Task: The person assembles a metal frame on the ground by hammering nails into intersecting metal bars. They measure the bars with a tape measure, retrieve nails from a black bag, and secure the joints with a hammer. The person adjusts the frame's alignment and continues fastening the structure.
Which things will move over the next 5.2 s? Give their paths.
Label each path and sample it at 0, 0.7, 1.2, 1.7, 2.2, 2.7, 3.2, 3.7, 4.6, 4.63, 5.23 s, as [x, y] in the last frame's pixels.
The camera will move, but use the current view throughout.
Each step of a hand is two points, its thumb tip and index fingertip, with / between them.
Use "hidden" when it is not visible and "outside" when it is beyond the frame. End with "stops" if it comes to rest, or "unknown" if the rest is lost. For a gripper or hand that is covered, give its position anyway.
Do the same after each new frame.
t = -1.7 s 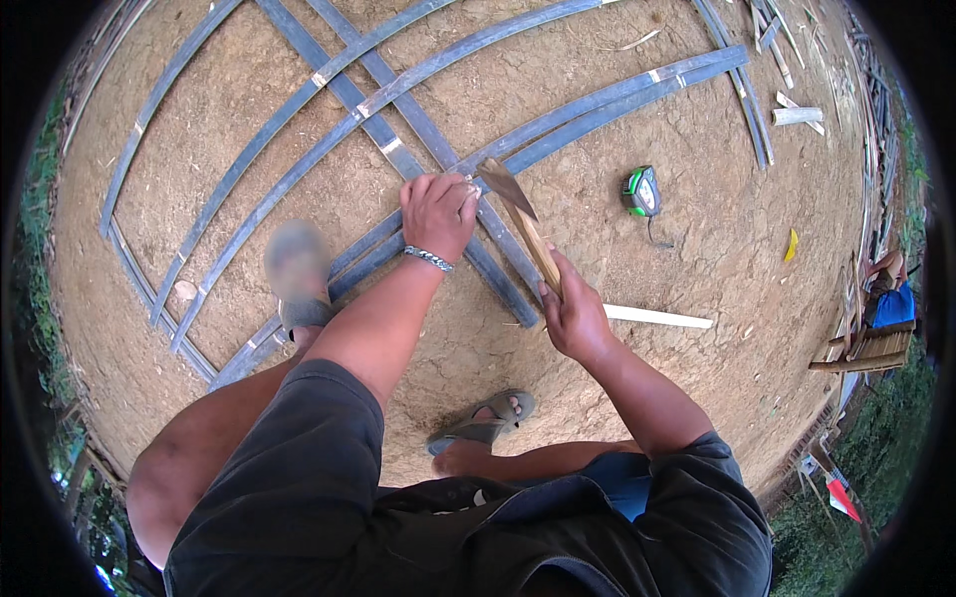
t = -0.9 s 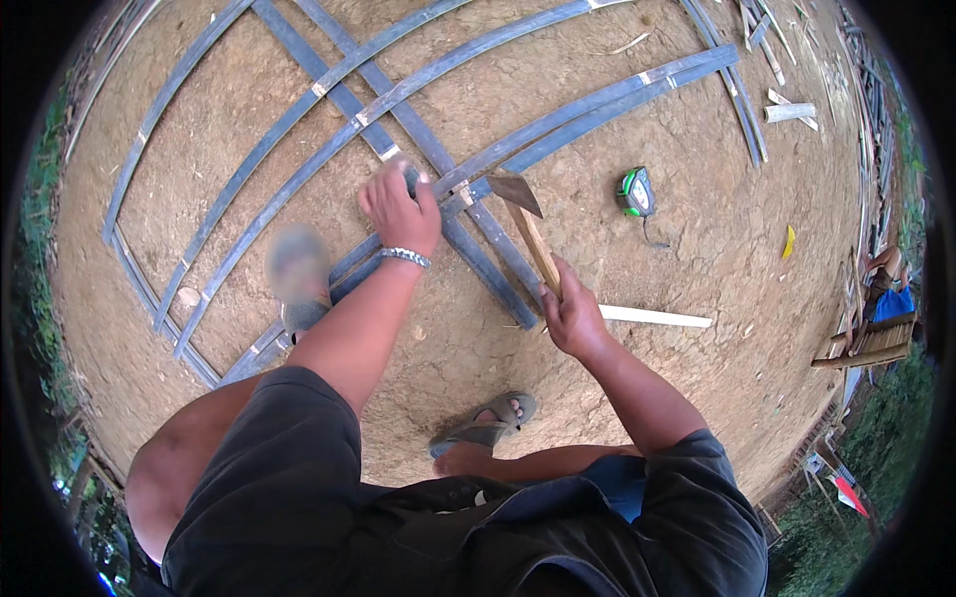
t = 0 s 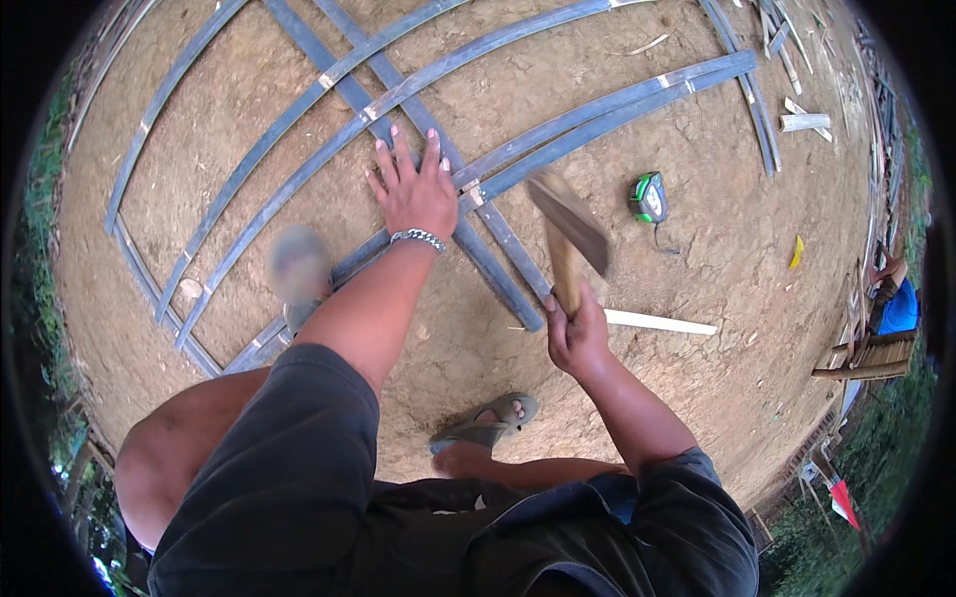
hatchet with wooden handle: [566, 246] [539, 232] [520, 202] [621, 247] [578, 218] [522, 229] [513, 237] [564, 268] [616, 284] [615, 289] [601, 282]
right hand: [544, 302]/[555, 264] [551, 299]/[561, 269] [546, 295]/[555, 250] [551, 298]/[565, 254] [555, 284]/[566, 251] [539, 294]/[546, 258] [535, 296]/[546, 261] [580, 324]/[587, 297] [625, 335]/[632, 315] [623, 335]/[629, 315] [607, 324]/[607, 315]

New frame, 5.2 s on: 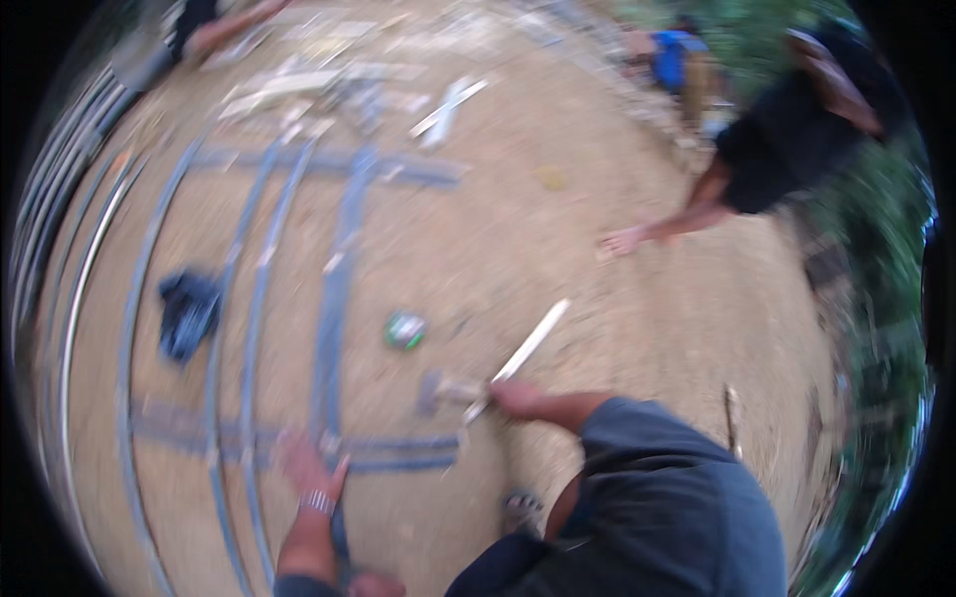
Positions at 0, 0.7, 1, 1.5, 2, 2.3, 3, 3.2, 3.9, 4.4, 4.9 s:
hatchet with wooden handle: [456, 393] [452, 405] [448, 409] [443, 414] [446, 409] [447, 405] [435, 437] [398, 398] stops
right hand: [497, 402]/[494, 396] [475, 416]/[471, 405] [472, 428]/[465, 409] [466, 427]/[468, 402] [482, 429]/[475, 399] [481, 427]/[476, 397] [446, 417]/[426, 384] [381, 443]/[348, 423] [348, 452]/[316, 424] stops

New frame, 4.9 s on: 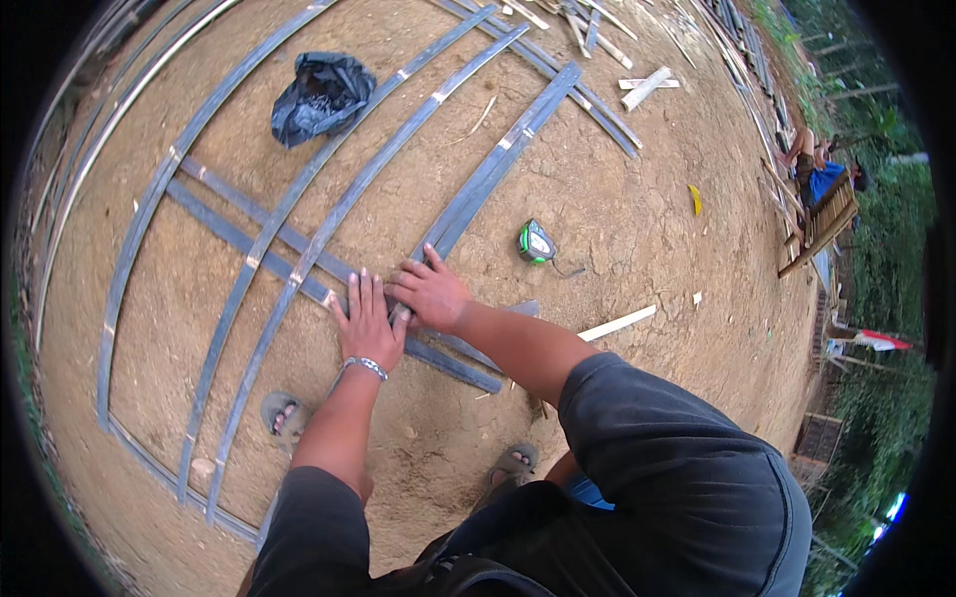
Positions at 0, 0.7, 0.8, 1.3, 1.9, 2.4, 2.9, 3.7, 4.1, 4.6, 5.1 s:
small metal nail: hidden hidden hidden hidden hidden hidden hidden hidden [307, 95] [368, 299] [381, 303]
left hand: [397, 311]/[370, 277] [407, 331]/[364, 287] [405, 333]/[361, 289] [408, 331]/[364, 289] [417, 329]/[370, 281] [402, 326]/[368, 283] [388, 308]/[359, 258] [321, 104]/[316, 101] [313, 96]/[313, 95] [373, 298]/[365, 292] [381, 301]/[375, 300]
right hand: [410, 322]/[389, 287] [438, 142]/[454, 116] [435, 144]/[450, 118] [433, 142]/[451, 117] [438, 137]/[462, 103] [380, 299]/[389, 256] [383, 303]/[391, 257] [386, 304]/[392, 261] [388, 301]/[392, 260] [393, 294]/[400, 250] [488, 341]/[494, 289]

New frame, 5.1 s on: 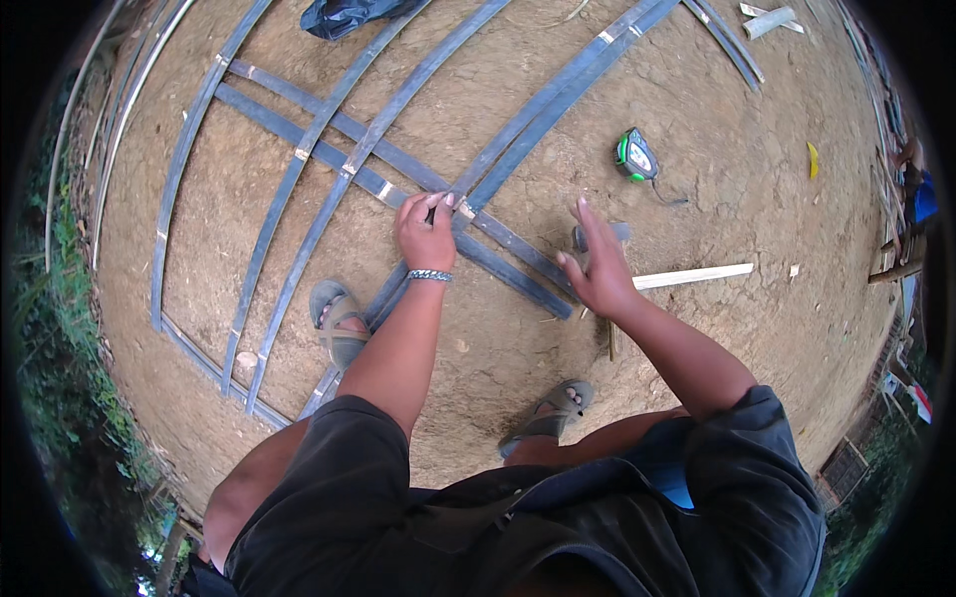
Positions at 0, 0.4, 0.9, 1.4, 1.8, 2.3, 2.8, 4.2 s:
hatchet with wooden handle: [609, 276] [615, 267] [620, 264] [500, 238] [496, 223] [486, 223] stops
right hand: [565, 259]/[581, 201] [597, 314]/[611, 268] [617, 318]/[635, 279] [539, 288]/[536, 248] [539, 268]/[530, 223] [538, 266]/[527, 222] stops

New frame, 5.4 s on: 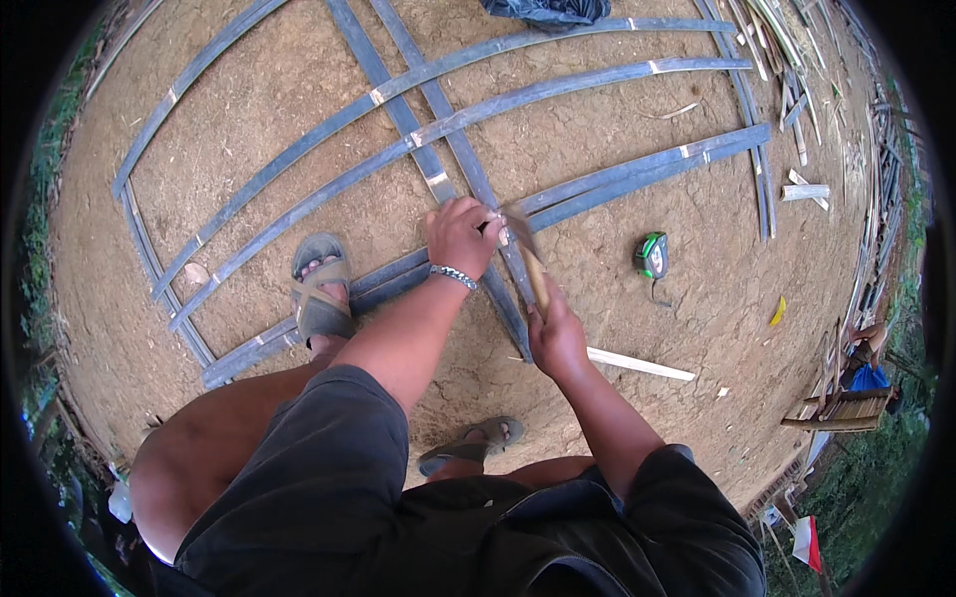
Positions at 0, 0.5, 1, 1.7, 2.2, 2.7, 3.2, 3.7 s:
hatchet with wooden handle: [530, 261] [546, 251] [561, 247] [540, 254] [535, 252] [531, 259] [532, 263] [564, 320]
left hand: [492, 226]/[489, 224] [493, 223]/[489, 218] [485, 166]/[482, 141] [484, 173]/[480, 143] stops

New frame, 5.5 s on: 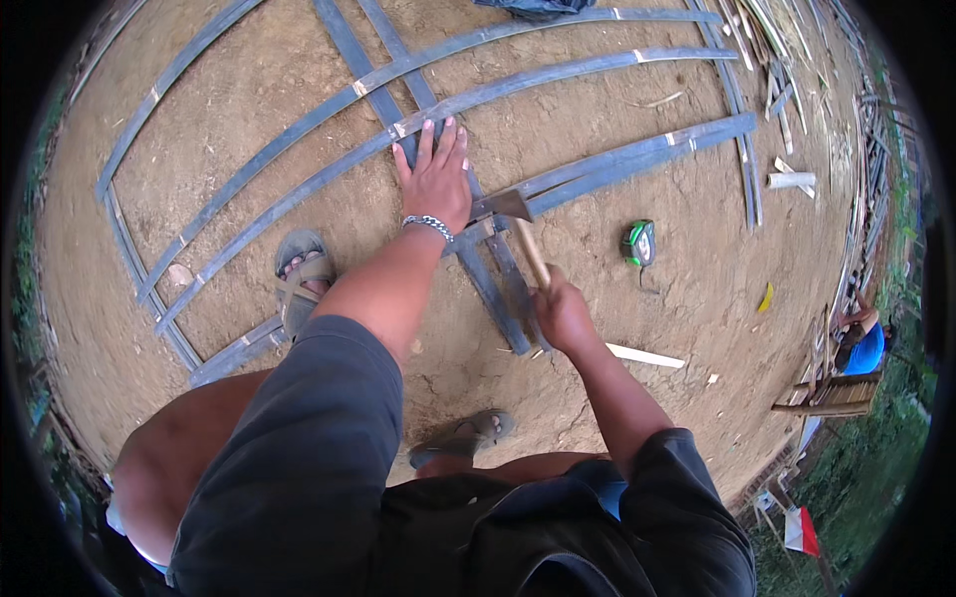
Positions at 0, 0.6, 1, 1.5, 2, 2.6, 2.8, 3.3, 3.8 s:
hatchet with wooden handle: [524, 239] [594, 266] stops
left hand: [460, 168]/[461, 134] [432, 218]/[429, 177] [458, 255]/[446, 189] [457, 250]/[446, 193] stops
right hand: [541, 293]/[546, 268] [556, 307]/[572, 282] [490, 319]/[503, 295] stops

